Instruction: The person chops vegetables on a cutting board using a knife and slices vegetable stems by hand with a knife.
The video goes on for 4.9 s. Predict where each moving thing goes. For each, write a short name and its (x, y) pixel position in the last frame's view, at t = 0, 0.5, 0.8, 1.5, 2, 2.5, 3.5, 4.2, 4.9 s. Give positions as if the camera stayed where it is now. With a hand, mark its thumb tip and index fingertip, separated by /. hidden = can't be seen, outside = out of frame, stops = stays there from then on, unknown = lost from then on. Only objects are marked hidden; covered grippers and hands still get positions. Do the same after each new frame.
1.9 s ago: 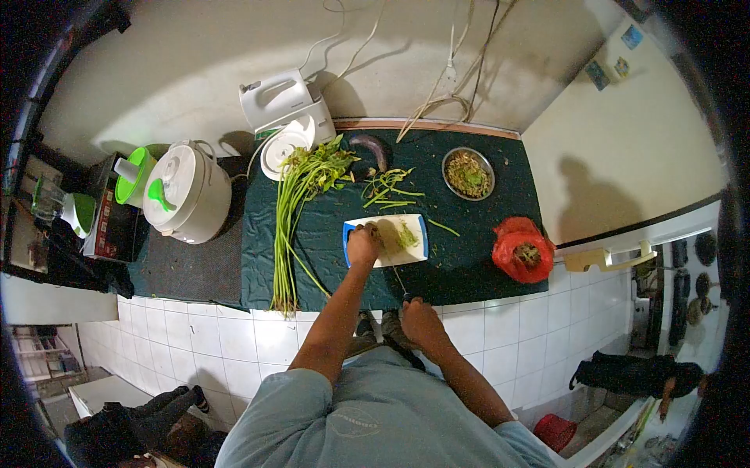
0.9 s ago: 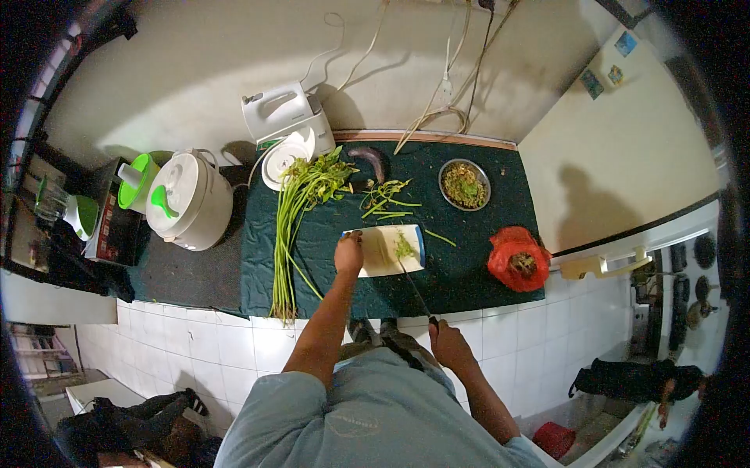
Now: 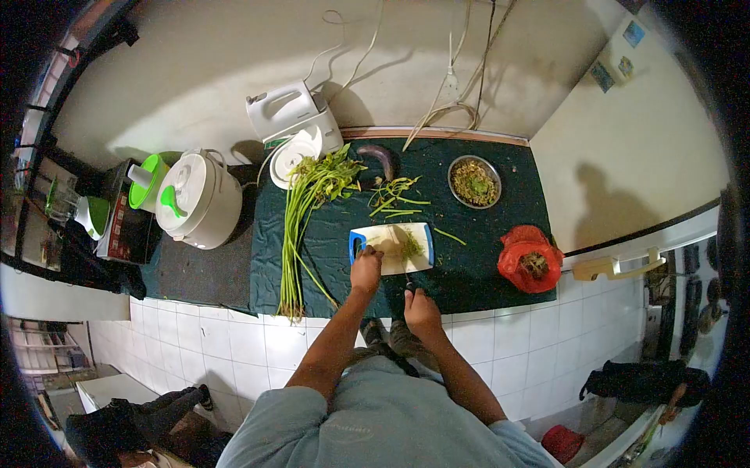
large kitchen knife with black handle: (405, 263) (403, 260) (402, 258) (399, 254) (397, 254) (398, 252) (392, 252) (386, 257) (396, 259)
right hand: (408, 292)/(416, 299) (409, 290)/(416, 297) (406, 287)/(412, 294) (397, 283)/(407, 283) (391, 283)/(401, 284) (392, 280)/(400, 280) (391, 280)/(398, 282) (385, 290)/(393, 289) (395, 294)/(403, 295)

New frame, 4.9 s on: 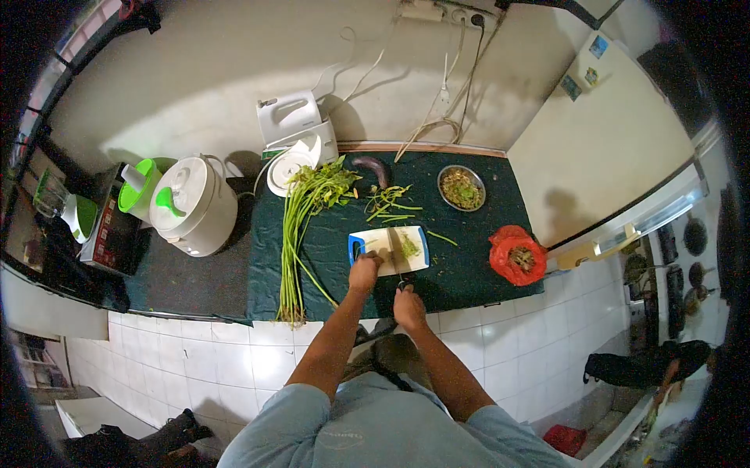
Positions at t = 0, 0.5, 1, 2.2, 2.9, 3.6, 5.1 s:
left hand: (377, 264)/(382, 261) (382, 263)/(386, 259) (380, 261)/(382, 257) (378, 254)/(377, 249) (376, 263)/(373, 258) (375, 278)/(377, 260) (375, 247)/(376, 238)
right hand: (399, 289)/(406, 291) (397, 281)/(405, 283) (396, 273)/(404, 275) (393, 274)/(401, 270) (389, 273)/(399, 274) (386, 275)/(394, 276) (407, 268)/(417, 271)

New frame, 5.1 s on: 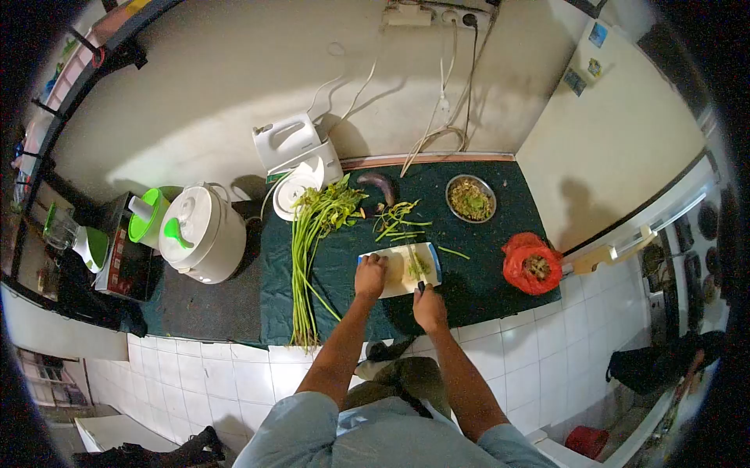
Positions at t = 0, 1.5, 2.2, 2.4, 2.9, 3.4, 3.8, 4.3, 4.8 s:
large kitchen knife with black handle: (415, 268) (405, 267) (405, 266) (405, 266) (401, 268) (400, 269) stops
left hand: (384, 269)/(385, 259) (389, 289)/(387, 269) (390, 291)/(388, 273) (391, 291)/(389, 275) (389, 291)/(387, 278) (385, 291)/(387, 279) (385, 294)/(386, 280) (382, 294)/(386, 279) (380, 303)/(385, 285)
right hand: (417, 290)/(427, 291) (410, 288)/(417, 290) (406, 297)/(413, 295) (405, 296)/(411, 296) (405, 289)/(411, 291) (402, 291)/(409, 292) (405, 295)/(407, 296) (398, 305)/(403, 305) (400, 304)/(406, 304)

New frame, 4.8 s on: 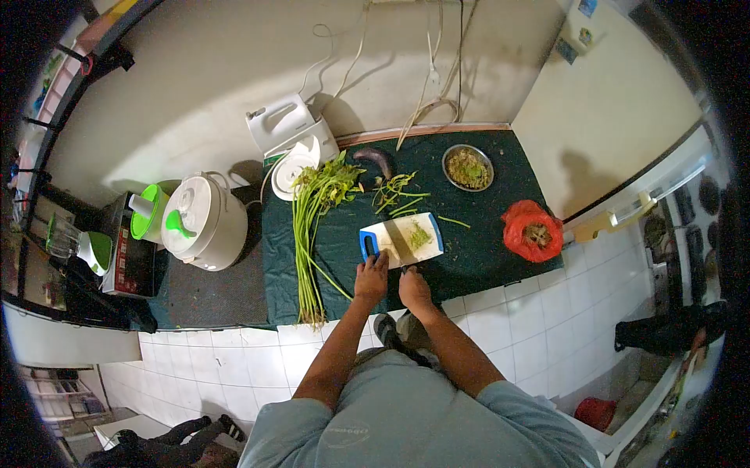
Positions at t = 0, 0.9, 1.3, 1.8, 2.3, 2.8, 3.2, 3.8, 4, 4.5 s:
large kitchen knife with black handle: (398, 245) (424, 236) (444, 253) (485, 263) (490, 253) (427, 261) (435, 252) (425, 131) (436, 118) (434, 135)
single green vegetable stem: (455, 221) (455, 221) (455, 221) (462, 222) (430, 198) (367, 246) (368, 240) (405, 179) (405, 168) (417, 167)
left hand: (383, 275)/(387, 257) (409, 271)/(415, 256) (419, 256)/(436, 239) (470, 217)/(469, 216) (441, 199)/(441, 196) (378, 249)/(373, 244) (378, 233)/(375, 230) (414, 157)/(414, 162) (425, 149)/(421, 150) (437, 173)/(433, 170)
right hand: (403, 275)/(409, 274) (437, 260)/(446, 261) (459, 268)/(469, 263) (509, 283)/(515, 280) (517, 273)/(522, 272) (452, 270)/(460, 269) (459, 271)/(468, 272) (438, 193)/(444, 187) (442, 175)/(444, 176) (455, 192)/(455, 183)

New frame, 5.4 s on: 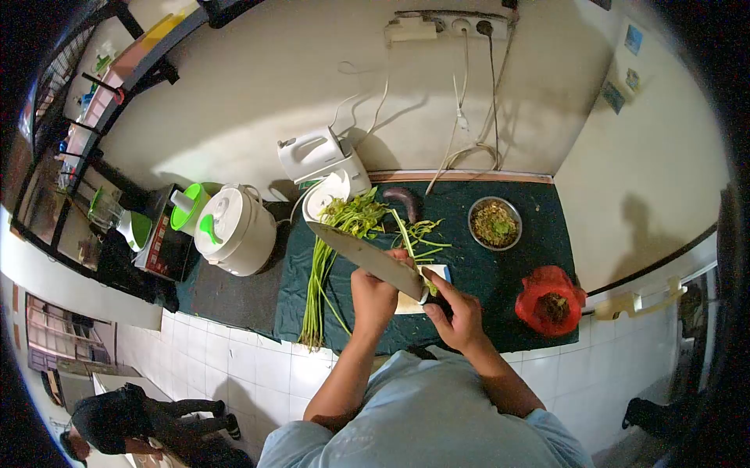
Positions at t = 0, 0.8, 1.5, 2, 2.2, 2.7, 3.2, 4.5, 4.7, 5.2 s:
large kitchen knife with black handle: (379, 263) (384, 251) (381, 252) (385, 249) (385, 251) (383, 254) (389, 257) (387, 260) (393, 255) (391, 254)
single green vegetable stem: (407, 242) (423, 231) (424, 230) (430, 233) (429, 235) (427, 239) (426, 243) (436, 259) (446, 269) (444, 271)
left hand: (403, 267)/(404, 256) (416, 263)/(415, 251) (413, 262)/(417, 254) (422, 270)/(423, 257) (418, 266)/(422, 255) (418, 272)/(421, 259) (423, 280)/(422, 262) (423, 276)/(426, 256) (432, 281)/(433, 262) (427, 284)/(426, 263)
right hand: (425, 306)/(430, 270) (428, 297)/(433, 264) (424, 297)/(434, 261) (432, 293)/(440, 256) (432, 296)/(441, 259) (432, 301)/(443, 260) (439, 302)/(445, 264) (445, 302)/(449, 269) stops

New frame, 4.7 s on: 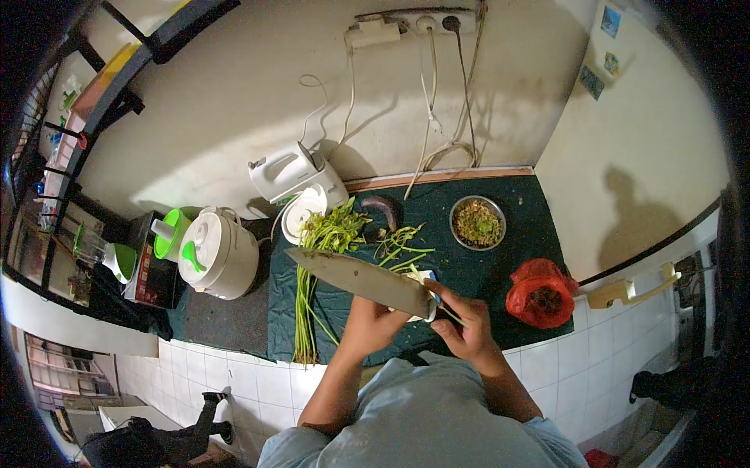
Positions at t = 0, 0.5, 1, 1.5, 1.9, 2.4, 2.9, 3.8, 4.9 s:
large kitchen knife with black handle: (370, 282) (368, 281) (367, 280) (429, 228) (470, 274) (444, 303) (419, 298) (488, 230) (463, 294)
white cutting board with blue ends: (401, 298) (401, 298) (401, 298) (401, 298) (401, 298) (400, 296) (390, 290) (453, 234) (395, 298)
single green vegetable stem: (427, 290) (425, 293) (431, 295) (414, 273) hidden hidden hidden hidden hidden
pile of chopped green stems: hidden hidden hidden (416, 292) (416, 292) (416, 292) (408, 283) (489, 223) (489, 223)
left hand: (413, 304)/(412, 284) (408, 307)/(406, 286) (409, 302)/(404, 277) (412, 261)/(416, 265) (430, 284)/(428, 282) (362, 307)/(355, 306) (353, 303)/(357, 300) (419, 248)/(420, 236) (359, 311)/(349, 302)
right hand: (430, 321)/(433, 283) (430, 323)/(429, 284) (431, 320)/(434, 284) (455, 274)/(442, 279) (485, 298)/(462, 307) (451, 320)/(456, 319) (454, 328)/(455, 329) (497, 247)/(501, 259) (477, 316)/(481, 325)

